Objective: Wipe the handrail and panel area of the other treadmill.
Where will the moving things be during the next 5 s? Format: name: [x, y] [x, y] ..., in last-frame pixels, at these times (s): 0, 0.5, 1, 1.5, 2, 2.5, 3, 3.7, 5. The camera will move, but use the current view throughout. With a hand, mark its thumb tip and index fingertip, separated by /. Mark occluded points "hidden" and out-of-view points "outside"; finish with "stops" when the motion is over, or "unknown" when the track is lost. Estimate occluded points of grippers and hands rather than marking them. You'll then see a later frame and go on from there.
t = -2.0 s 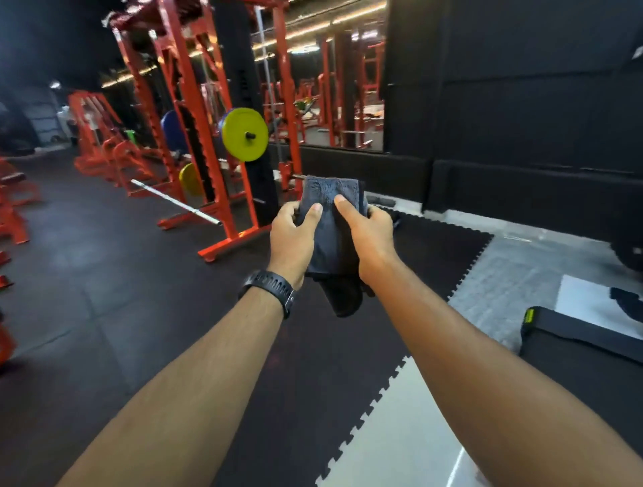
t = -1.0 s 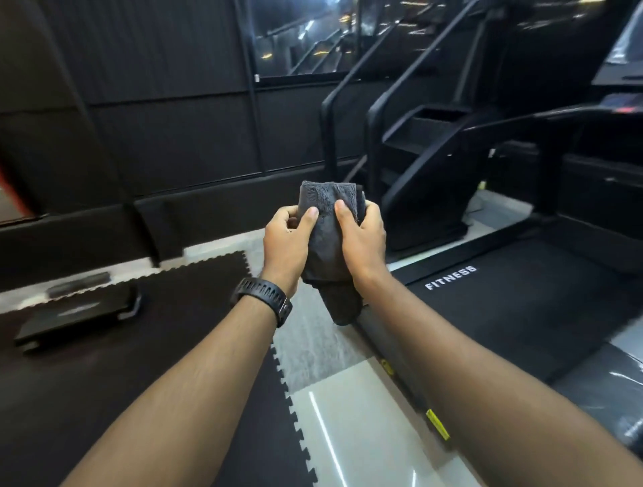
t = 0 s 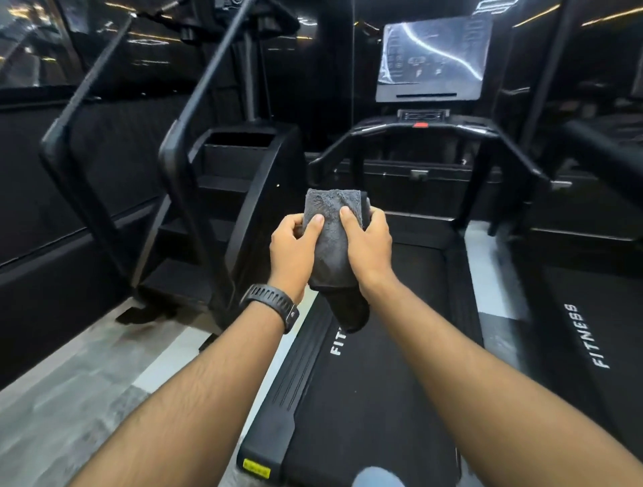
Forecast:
dark grey cleaning cloth with pink patch: [334, 249] [337, 162] [326, 128] [312, 151] [316, 163] [323, 160] [315, 158] [317, 158] [327, 160]
left hand: [317, 217]/[316, 220] [328, 144]/[326, 146] [315, 117]/[314, 122] [308, 152]/[308, 156] [320, 157]/[303, 163] [318, 162]/[302, 167] [317, 159]/[309, 165] [317, 161]/[305, 166] [319, 155]/[303, 168]
right hand: [345, 208]/[353, 211] [341, 134]/[345, 138] [325, 110]/[327, 114] [302, 143]/[304, 144] [307, 160]/[298, 164] [310, 157]/[302, 161] [309, 161]/[300, 165] [309, 159]/[302, 164] [311, 157]/[309, 162]

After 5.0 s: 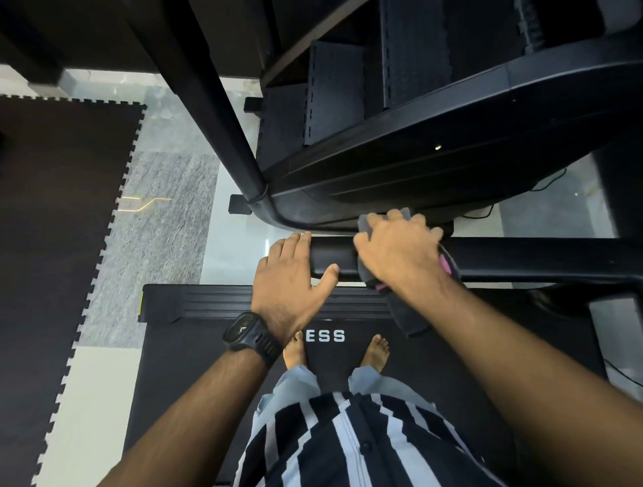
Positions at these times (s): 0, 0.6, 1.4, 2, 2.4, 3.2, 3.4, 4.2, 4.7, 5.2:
dark grey cleaning cloth with pink patch: [400, 269] [406, 273] [422, 258] [432, 273] [443, 269] [438, 258] [444, 275] [478, 267] [460, 267] [501, 266]
left hand: [333, 264]/[305, 235] [347, 262]/[320, 234] [359, 264]/[332, 235] [371, 265]/[343, 235] [382, 263]/[350, 236] [392, 266]/[359, 234] [392, 266]/[361, 234] [414, 265]/[376, 236] [424, 263]/[383, 236] [435, 264]/[394, 237]
right hand: [368, 230]/[378, 224] [367, 220]/[369, 219] [386, 242]/[394, 224] [404, 221]/[406, 219] [411, 233]/[415, 224] [402, 253]/[402, 228] [412, 224]/[410, 223] [446, 238]/[445, 228] [433, 232]/[421, 220] [471, 237]/[469, 224]

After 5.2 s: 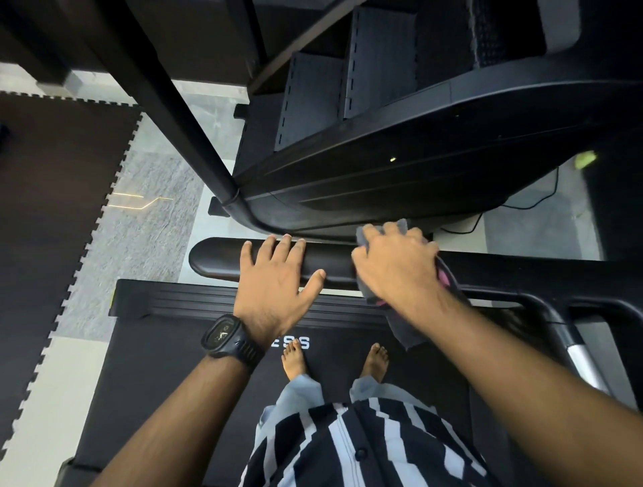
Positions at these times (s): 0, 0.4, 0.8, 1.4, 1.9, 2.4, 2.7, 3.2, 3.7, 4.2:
dark grey cleaning cloth with pink patch: [400, 277] [403, 267] [396, 266] [422, 271] [423, 289] [448, 280] [464, 288] [443, 272] [480, 291] [468, 276]
left hand: [320, 269]/[297, 242] [328, 269]/[305, 242] [337, 267]/[311, 242] [353, 270]/[327, 245] [366, 270]/[340, 245] [385, 272]/[358, 245] [395, 271]/[364, 245] [405, 270]/[375, 246] [418, 271]/[388, 249] [432, 270]/[399, 249]
right hand: [369, 246]/[377, 234] [366, 257]/[372, 242] [359, 261]/[359, 243] [382, 258]/[386, 246] [399, 237]/[399, 237] [410, 256]/[417, 245] [428, 248]/[432, 239] [415, 252]/[412, 232] [452, 240]/[456, 240] [433, 251]/[430, 241]

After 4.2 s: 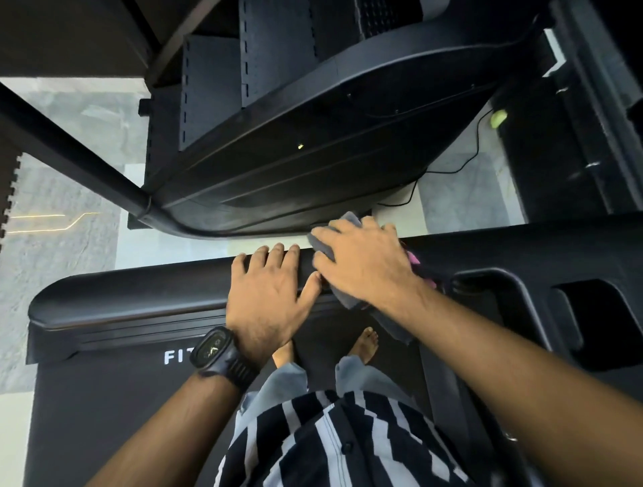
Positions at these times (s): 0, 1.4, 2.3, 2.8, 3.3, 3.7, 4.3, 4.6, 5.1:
dark grey cleaning cloth with pink patch: [360, 269] [404, 281] [434, 265] [449, 262] [454, 259] [439, 262] [453, 254] [456, 256] [476, 263]
left hand: [315, 273]/[290, 251] [353, 271]/[327, 243] [374, 270]/[348, 240] [388, 269]/[362, 241] [401, 269]/[374, 239] [407, 266]/[380, 238] [415, 266]/[389, 239] [420, 265]/[393, 235] [429, 264]/[405, 235]
right hand: [318, 250]/[321, 237] [369, 228]/[369, 223] [383, 241]/[387, 225] [417, 217]/[423, 217] [407, 239]/[412, 228] [409, 226]/[410, 221] [411, 236]/[412, 226] [419, 232]/[418, 230] [446, 216]/[451, 218]

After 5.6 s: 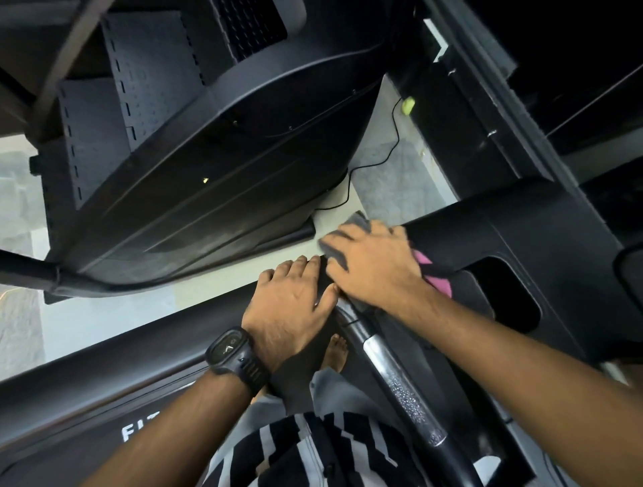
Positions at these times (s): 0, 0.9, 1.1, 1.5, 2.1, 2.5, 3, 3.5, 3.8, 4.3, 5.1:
dark grey cleaning cloth with pink patch: [374, 261] [405, 256] [390, 262] [419, 248] [426, 247] [425, 260] [438, 249] [432, 243] [449, 231] [437, 239] [458, 234]
left hand: [336, 287]/[315, 256] [348, 281]/[329, 249] [350, 280]/[333, 247] [357, 276]/[339, 245] [366, 275]/[348, 243] [371, 274]/[356, 240] [378, 271]/[362, 238] [384, 270]/[371, 237] [388, 269]/[379, 234] [400, 261]/[391, 229] [409, 259]/[401, 225]
right hand: [330, 259]/[331, 238] [357, 236]/[360, 225] [349, 229]/[353, 226] [370, 219]/[376, 219] [388, 234]/[388, 208] [393, 255]/[391, 222] [396, 239]/[398, 209] [383, 217]/[382, 215] [405, 201]/[410, 204] [409, 222]/[408, 200] [419, 229]/[420, 203]

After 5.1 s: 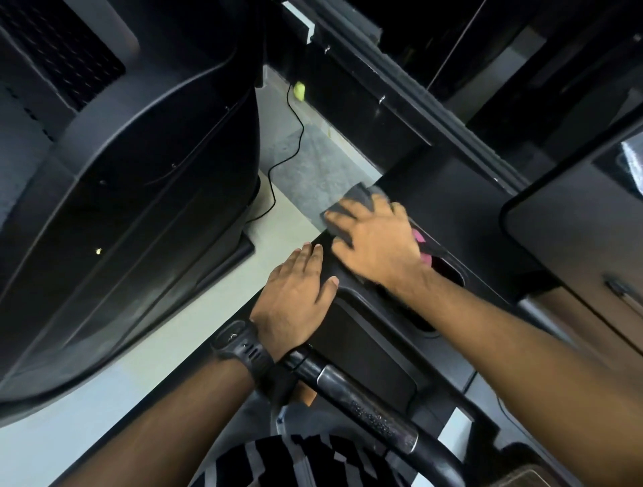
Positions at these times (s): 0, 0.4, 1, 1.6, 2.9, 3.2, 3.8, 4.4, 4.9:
dark grey cleaning cloth with pink patch: [372, 231] [361, 233] [374, 213] [386, 218] [400, 196] [406, 188] [402, 193] [425, 209] [400, 198]
left hand: [334, 275]/[317, 241] [339, 271]/[323, 237] [347, 264]/[331, 229] [354, 259]/[340, 224] [362, 256]/[350, 220] [366, 253]/[354, 216] [368, 249]/[356, 214] [377, 246]/[369, 208] [380, 245]/[372, 207]
right hand: [335, 239]/[329, 211] [319, 214]/[326, 211] [334, 199]/[336, 198] [360, 212]/[353, 186] [354, 193]/[354, 178] [351, 195]/[353, 183] [362, 190]/[361, 172] [398, 204]/[406, 169] [367, 193]/[364, 174]

